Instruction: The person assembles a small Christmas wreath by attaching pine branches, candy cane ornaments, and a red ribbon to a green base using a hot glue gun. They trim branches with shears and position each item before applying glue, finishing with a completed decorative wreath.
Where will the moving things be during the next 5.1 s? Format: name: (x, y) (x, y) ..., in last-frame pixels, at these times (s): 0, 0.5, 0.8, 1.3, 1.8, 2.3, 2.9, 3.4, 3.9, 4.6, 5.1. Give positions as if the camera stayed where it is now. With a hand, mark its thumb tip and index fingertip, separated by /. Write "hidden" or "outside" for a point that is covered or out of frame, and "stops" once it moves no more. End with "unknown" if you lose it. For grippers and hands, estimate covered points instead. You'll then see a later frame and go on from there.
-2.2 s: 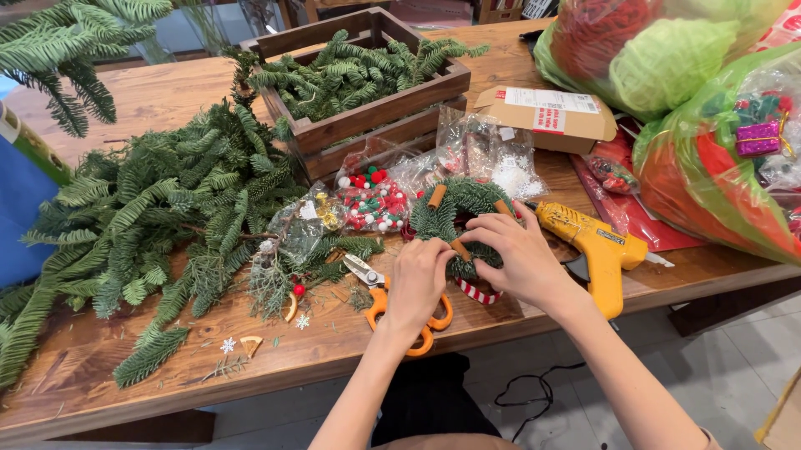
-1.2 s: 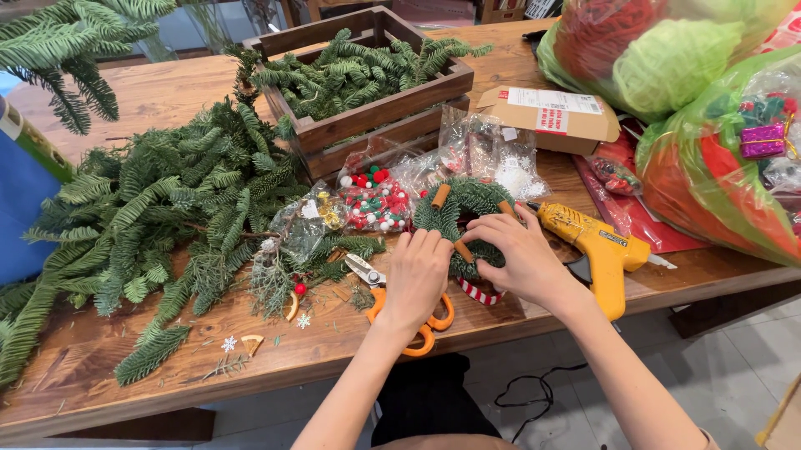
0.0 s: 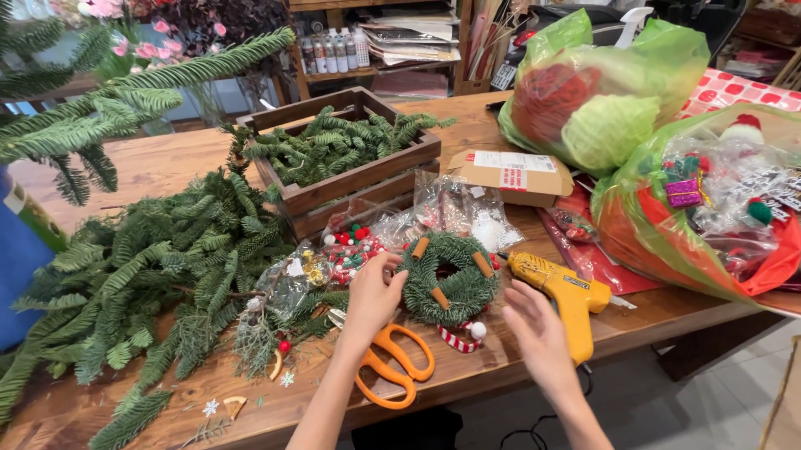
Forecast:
orange-handled shears: (382, 354) (382, 354) (382, 354) (382, 354) (369, 354) (359, 342) (311, 354) (306, 356) (269, 354) (283, 383) (283, 383)
small gray-green sprig: hidden hidden hidden hidden hidden hidden hidden hidden (207, 291) (441, 371) (437, 320)
lacy gray-green branch: (255, 340) (255, 340) (255, 340) (255, 340) (255, 340) (240, 344) (233, 346) (230, 347) (212, 354) stops
left hand: (405, 271)/(403, 261) (399, 260)/(400, 252) (401, 279)/(399, 261) (379, 333)/(371, 323) (274, 321)/(265, 319) (251, 313)/(256, 308) (252, 319)/(251, 305) (249, 320)/(243, 306) (195, 283)/(184, 280) (419, 367)/(428, 366) (417, 309)/(422, 312)
right hand: (505, 311)/(511, 284) (494, 276)/(516, 254) (509, 233)/(519, 218) (446, 227)/(445, 218) (393, 363)/(396, 334) (370, 374)/(361, 330) (315, 306)/(294, 366) (291, 318)/(284, 363) (269, 338)/(277, 328) (465, 383)/(464, 381) (456, 330)/(456, 329)

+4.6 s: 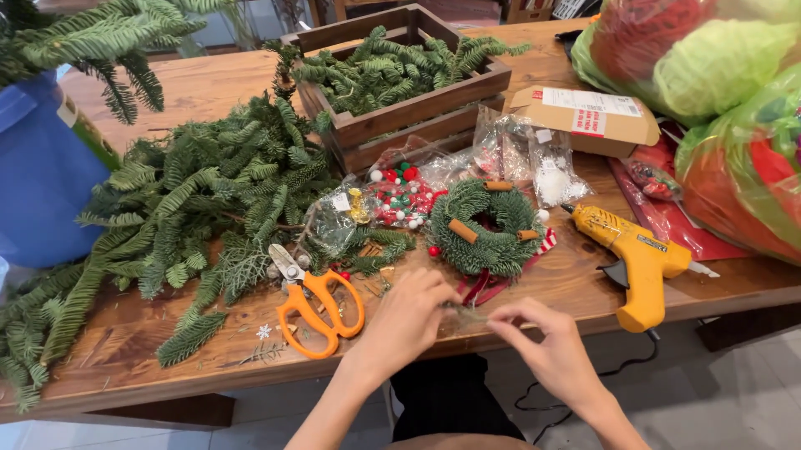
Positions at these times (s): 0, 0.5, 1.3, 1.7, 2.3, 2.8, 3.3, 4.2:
small gray-green sprig: (468, 314) (469, 262) (478, 272) (481, 270) (493, 270) (488, 269) (486, 269) (465, 257)
left hand: (446, 308)/(455, 307) (449, 250)/(453, 253) (465, 262)/(461, 261) (464, 271)/(475, 274) (478, 267)/(473, 274) (470, 267)/(463, 281) (470, 269)/(464, 277) (443, 252)/(454, 251)
right hand: (492, 328)/(491, 325) (489, 275)/(489, 273) (497, 283)/(496, 280) (496, 279)/(496, 276) (514, 276)/(511, 264) (504, 270)/(502, 264) (494, 274)/(500, 263) (494, 278)/(501, 263)

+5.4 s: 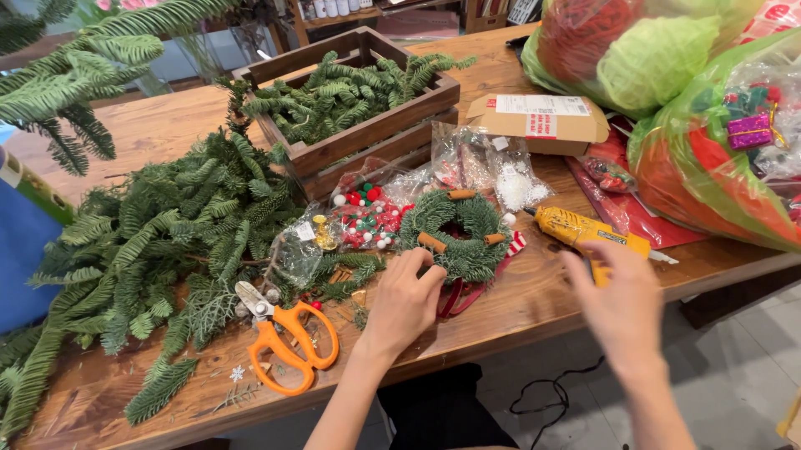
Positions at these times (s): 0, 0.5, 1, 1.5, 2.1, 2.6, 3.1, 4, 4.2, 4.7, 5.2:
yellow hot glue gun: (598, 239) (604, 244) (619, 291) (593, 328) (597, 320) (598, 319) (598, 320) (578, 347) (572, 348) (567, 353) (622, 306)
small gray-green sprig: hidden hidden (431, 245) (459, 276) (459, 279) (459, 280) (458, 279) (453, 264) (455, 264) (453, 264) (419, 233)
left hand: (438, 276)/(434, 281) (426, 273)/(437, 279) (420, 241)/(426, 246) (448, 263)/(452, 264) (452, 265)/(456, 267) (451, 268)/(454, 268) (453, 267)/(456, 268) (444, 251)/(450, 254) (448, 253)/(454, 258) (446, 249)/(451, 251) (413, 226)/(417, 228)
right hand: (566, 256)/(577, 247) (597, 296)/(641, 268) (583, 352)/(581, 303) (557, 370)/(543, 339) (563, 362)/(559, 317) (565, 361)/(557, 318) (565, 361)/(561, 313) (555, 382)/(534, 361) (552, 381)/(533, 361) (554, 389)/(534, 368) (594, 359)/(603, 308)

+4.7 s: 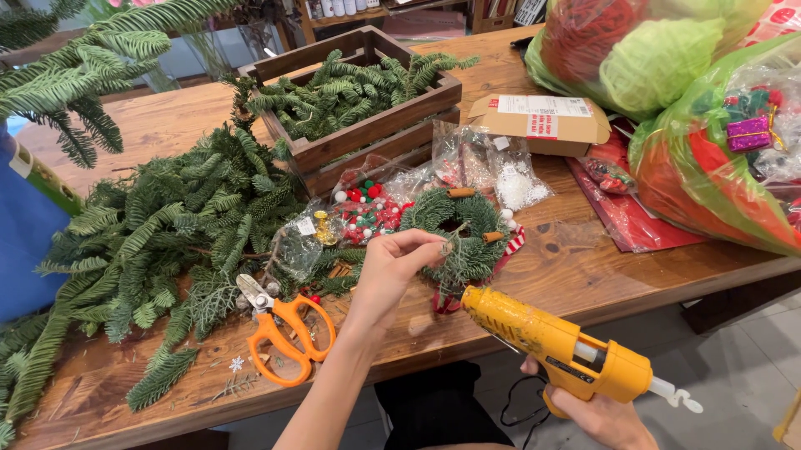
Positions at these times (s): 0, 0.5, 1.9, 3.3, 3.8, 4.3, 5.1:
yellow hot glue gun: (563, 351) (618, 305) (609, 241) stops
small gray-green sprig: (451, 260) (417, 229) hidden hidden hidden hidden hidden
left hand: (444, 245)/(449, 248) (411, 222)/(416, 224) (441, 280)/(436, 280) (423, 266)/(421, 264) (419, 258)/(411, 258) (417, 260)/(405, 248) (405, 250)/(405, 248)
right hand: (550, 387)/(530, 366) (589, 358)/(600, 308) (457, 291)/(437, 208) (461, 278)/(432, 208) (459, 274)/(424, 236) (458, 270)/(431, 266) (456, 273)/(432, 268)

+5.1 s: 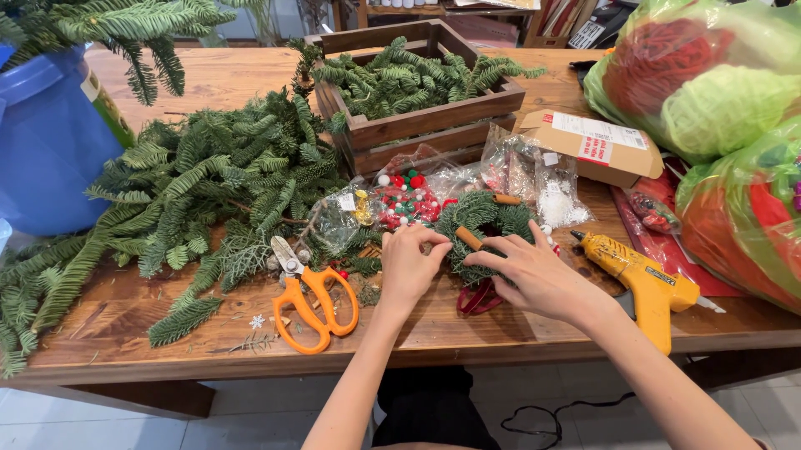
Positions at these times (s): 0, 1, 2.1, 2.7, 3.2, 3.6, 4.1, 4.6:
small Christmas wreath: (491, 234) (497, 236) (508, 232) (514, 235) (512, 226) (542, 190) (543, 193) (579, 169)
left hand: (450, 247)/(451, 244) (455, 240)/(456, 239) (454, 243)/(461, 232) (420, 229)/(431, 238) (383, 221)/(402, 246) (386, 162)/(403, 172) (491, 79)/(529, 72) (215, 116)/(222, 100)
right hand: (499, 278)/(476, 268) (502, 278)/(479, 264) (515, 275)/(485, 253) (495, 281)/(505, 221) (491, 270)/(515, 182) (632, 173)/(592, 152) (695, 167)/(562, 158) (711, 144)/(578, 125)

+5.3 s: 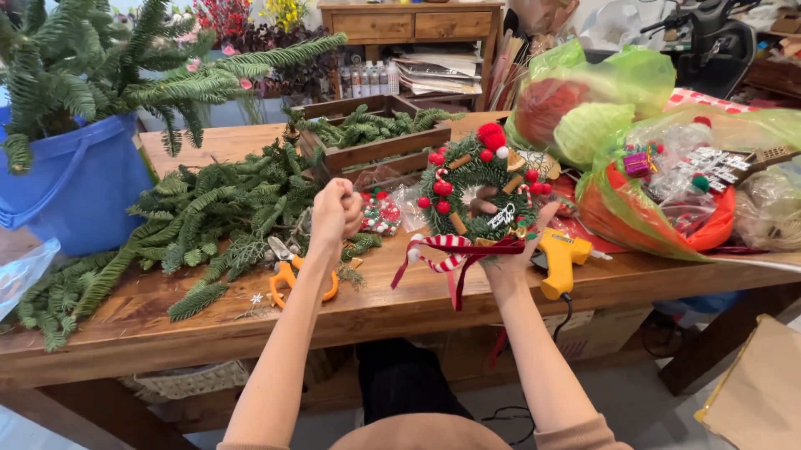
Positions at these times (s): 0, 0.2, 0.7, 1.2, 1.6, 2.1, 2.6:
small Christmas wreath: (483, 191) (476, 195) (469, 233) (422, 228) (408, 229) (410, 244) (299, 237)
left hand: (348, 191)/(351, 195) (364, 213)/(355, 231) (411, 264)/(397, 206) (425, 269)/(419, 255) (411, 270)/(400, 250) (408, 289)/(401, 282) (309, 282)/(295, 261)
right hand: (528, 184)/(454, 179) (540, 179)/(466, 174) (513, 107)/(458, 173) (419, 96)/(415, 159) (446, 162)/(466, 198) (469, 118)/(465, 152) (498, 301)/(517, 320)

